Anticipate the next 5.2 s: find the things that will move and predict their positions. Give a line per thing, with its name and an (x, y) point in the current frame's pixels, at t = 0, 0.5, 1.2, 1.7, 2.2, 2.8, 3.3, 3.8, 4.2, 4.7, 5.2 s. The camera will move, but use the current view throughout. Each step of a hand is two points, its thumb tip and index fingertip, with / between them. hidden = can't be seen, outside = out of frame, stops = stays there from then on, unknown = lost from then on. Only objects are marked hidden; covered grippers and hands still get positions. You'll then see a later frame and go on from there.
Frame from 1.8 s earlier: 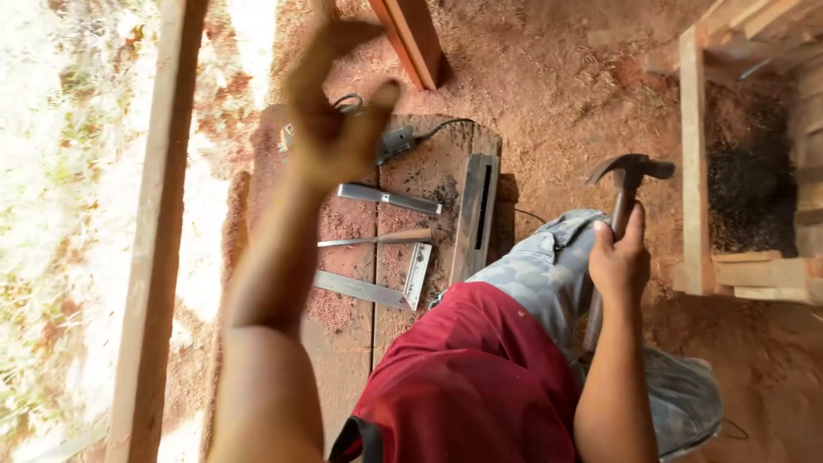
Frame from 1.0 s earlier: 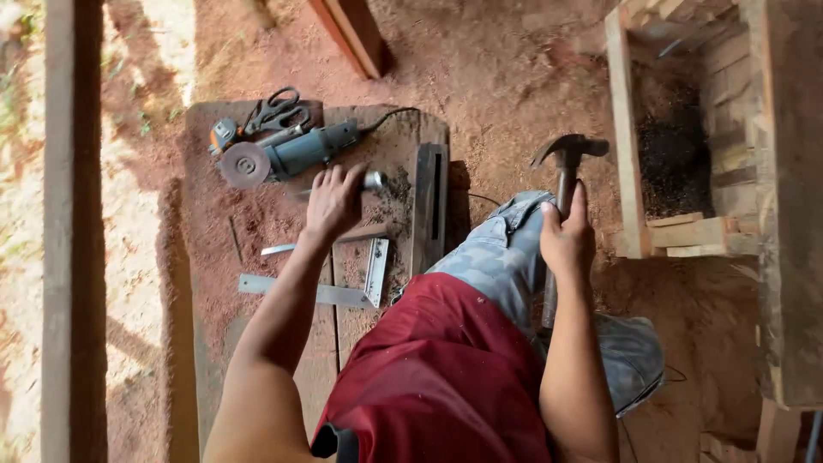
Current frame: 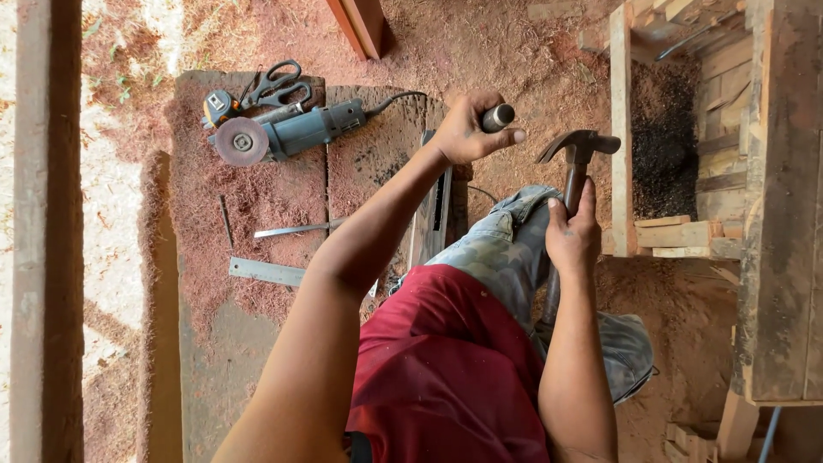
claw hammer with wooden handle: (568, 215) (571, 213) (563, 215) (564, 219) (566, 217) (573, 184) (645, 204) (580, 173) (511, 197) (506, 198) (500, 200)
wide chisel with dark metal-capped handle: (481, 127) (463, 141) (473, 131) (473, 125) (470, 125) (469, 135) (467, 136) (463, 134) hidden hidden hidden
left hand: (526, 136)/(502, 129) (489, 151)/(489, 128) (509, 141)/(490, 136) (510, 132)/(495, 129) (501, 133)/(488, 130) (498, 143)/(486, 138) (493, 146)/(480, 142) (485, 144)/(481, 138) (484, 140)/(490, 135) (476, 147)/(479, 139) (486, 141)/(475, 140)
right hand: (552, 202)/(587, 180) (553, 203)/(587, 180) (545, 204)/(578, 182) (547, 207)/(580, 185) (542, 207)/(577, 180) (545, 185)/(606, 136) (609, 205)/(709, 164) (551, 185)/(604, 132) (489, 197)/(507, 149) (487, 198)/(506, 152) (484, 202)/(499, 155)

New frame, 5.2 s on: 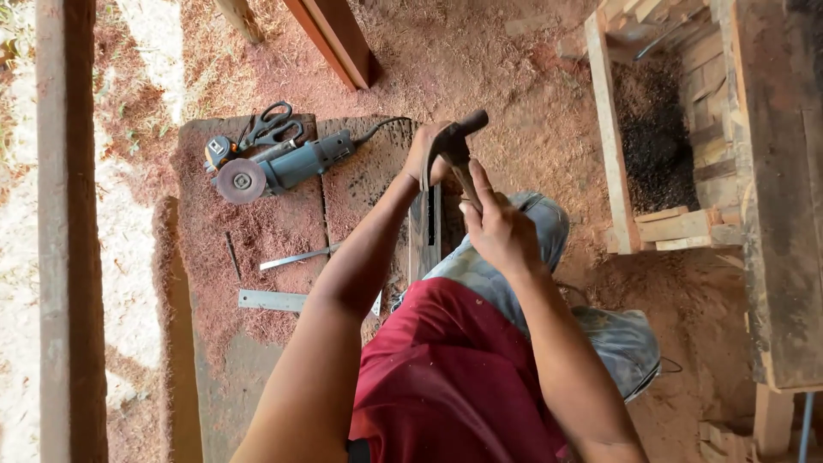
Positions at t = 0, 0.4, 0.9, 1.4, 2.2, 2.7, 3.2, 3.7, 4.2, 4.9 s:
claw hammer with wooden handle: (477, 203) (533, 225) (527, 223) (527, 221) (553, 175) (536, 164) (527, 152) (523, 209) (511, 222) (515, 218)
wide chisel with dark metal-capped handle: hidden (466, 190) (446, 126) (448, 130) (455, 142) (452, 140) (449, 140) (456, 134) (452, 136) (450, 145)
left hand: (463, 148)/(454, 148) (481, 203)/(483, 180) (486, 106)/(471, 110) (485, 113)/(468, 117) (484, 139)/(473, 142) (473, 140)/(467, 139) (477, 139)/(473, 138) (486, 132)/(473, 133) (481, 133)/(473, 126) (477, 144)/(467, 142)
right hand: (463, 206)/(471, 160) (519, 210)/(544, 183) (511, 213)/(532, 179) (512, 216)/(536, 181) (537, 182)/(572, 140) (514, 179)/(553, 127) (504, 173)/(542, 118) (506, 206)/(526, 167) (494, 219)/(515, 183) (499, 218)/(520, 181)

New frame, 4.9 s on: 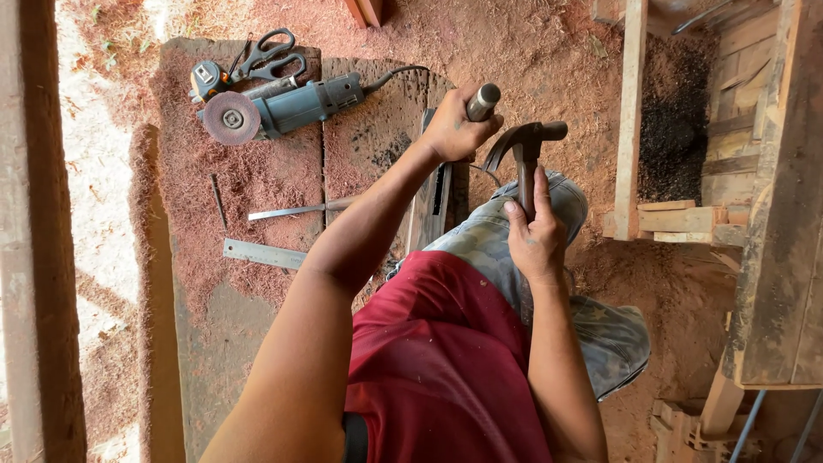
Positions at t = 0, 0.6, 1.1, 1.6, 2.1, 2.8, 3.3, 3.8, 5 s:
claw hammer with wooden handle: (529, 208) (532, 210) (588, 168) (678, 189) (623, 168) (726, 260) (550, 210) stops
wide chisel with dark metal-capped handle: (468, 118) (471, 102) (469, 121) (467, 127) (464, 132) (464, 146) (466, 199) (472, 112) (474, 161)
left hand: (498, 121)/(488, 117) (502, 100)/(490, 101) (495, 127)/(485, 125) (494, 133)/(485, 132) (490, 141)/(483, 139) (487, 154)/(475, 149) (482, 226)/(485, 205) (510, 113)/(502, 99) (507, 175)/(492, 169)
right hand: (511, 205)/(540, 168) (518, 205)/(546, 170) (560, 179)/(622, 136) (633, 184)/(757, 154) (585, 194)/(661, 148) (720, 236)/(809, 259) (531, 192)/(568, 160) stops

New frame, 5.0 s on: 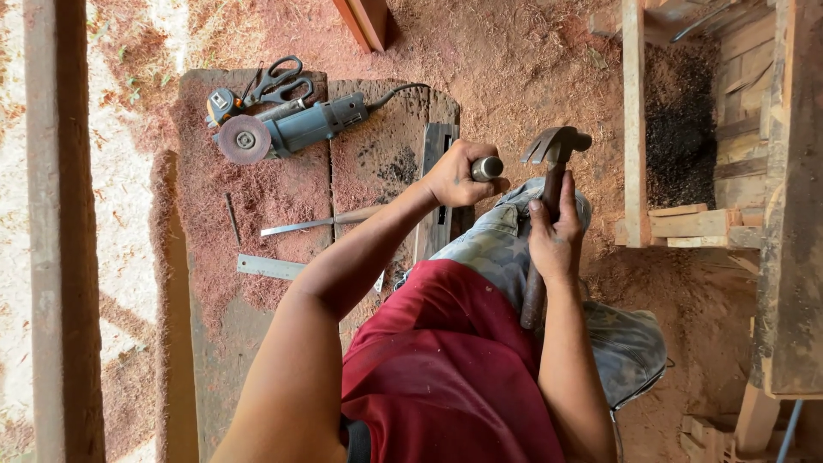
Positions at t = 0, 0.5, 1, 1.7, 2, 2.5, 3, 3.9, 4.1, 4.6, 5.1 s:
claw hammer with wooden handle: (547, 215) (545, 211) (549, 201) (549, 201) (547, 200) (546, 199) (548, 191) (587, 204) (508, 221) (505, 229) (493, 230)
wide chisel with dark metal-capped handle: (472, 172) (470, 170) (471, 170) (469, 160) (470, 159) (471, 169) (474, 165) (464, 164) (458, 162) hidden hidden
left hand: (505, 185)/(490, 180) (502, 181)/(489, 174) (501, 179)/(488, 173) (500, 167)/(486, 161) (498, 168)/(487, 162) (495, 180)/(486, 173) (493, 178)/(492, 169) (483, 174)/(477, 166) (486, 183)/(471, 171) (485, 183)/(470, 172) (479, 189)/(473, 177)
right hand: (536, 199)/(564, 170) (535, 199)/(565, 168) (534, 194)/(569, 166) (536, 195)/(569, 166) (532, 194)/(565, 167) (529, 192)/(566, 164) (532, 179)/(566, 149) (570, 206)/(615, 175) (495, 233)/(519, 189) (492, 234)/(511, 193) (481, 239)/(495, 194)

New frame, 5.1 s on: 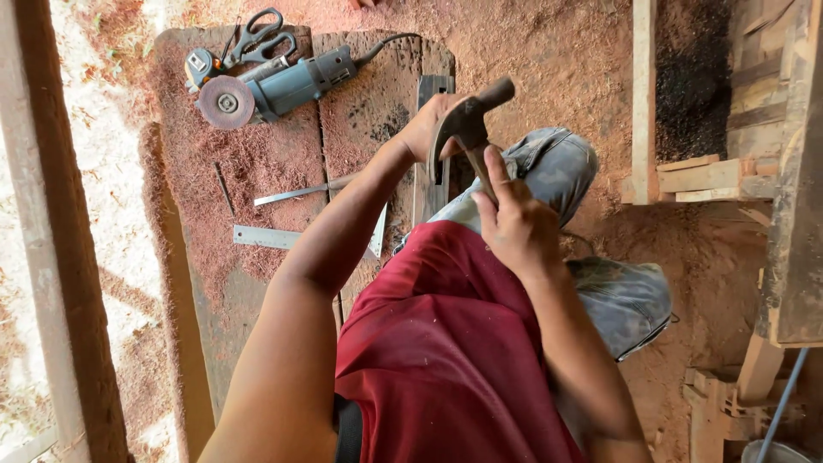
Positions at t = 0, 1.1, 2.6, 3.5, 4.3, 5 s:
claw hammer with wooden handle: (491, 186) (557, 185) (624, 194) (537, 181) (551, 183) (553, 184)
wide chisel with dark metal-capped handle: hidden (471, 134) (455, 110) (463, 163) (477, 167) (466, 147)
left hand: (476, 146)/(470, 133) (494, 153)/(494, 145) (483, 117)/(473, 112) (472, 173)/(480, 154) (507, 179)/(499, 165) (500, 162)/(489, 154)
right hand: (479, 197)/(493, 146) (550, 166)/(577, 134) (574, 185)/(645, 151) (522, 173)/(546, 131) (543, 163)/(566, 130) (544, 164)/(568, 134)

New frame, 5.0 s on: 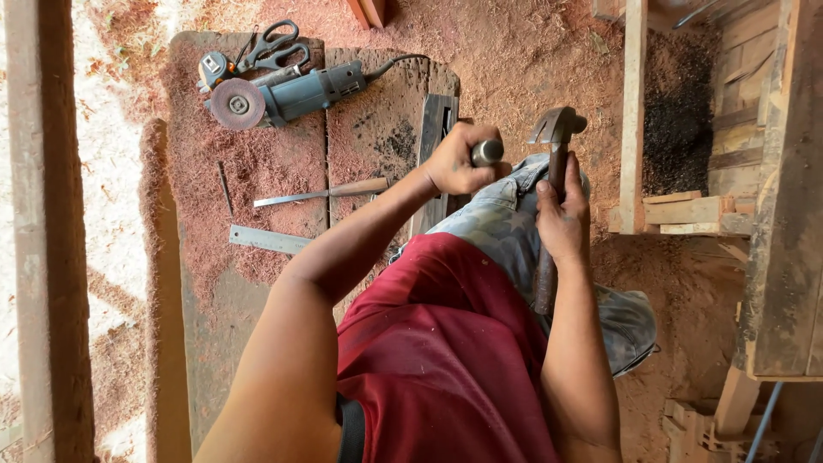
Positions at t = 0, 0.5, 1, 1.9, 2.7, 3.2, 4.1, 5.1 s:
claw hammer with wooden handle: (553, 198) (555, 196) (555, 194) (559, 197) (530, 191) (589, 207) (548, 191) (545, 207)
wide chisel with dark metal-capped handle: (475, 157) (475, 163) (474, 153) (473, 137) (468, 146) (470, 151) (463, 159) (483, 127)
left hand: (506, 173)/(496, 165) (504, 180)/(493, 172) (504, 170)/(491, 163) (501, 148)/(488, 144) (505, 162)/(491, 154) (493, 163)/(483, 156) (493, 172)/(480, 159) (515, 133)/(505, 127)
right hand: (546, 179)/(569, 153) (547, 180)/(571, 153) (548, 177)/(571, 150) (548, 183)/(575, 149) (509, 207)/(534, 163) (553, 213)/(600, 166) (538, 206)/(557, 165) (539, 191)/(562, 161)

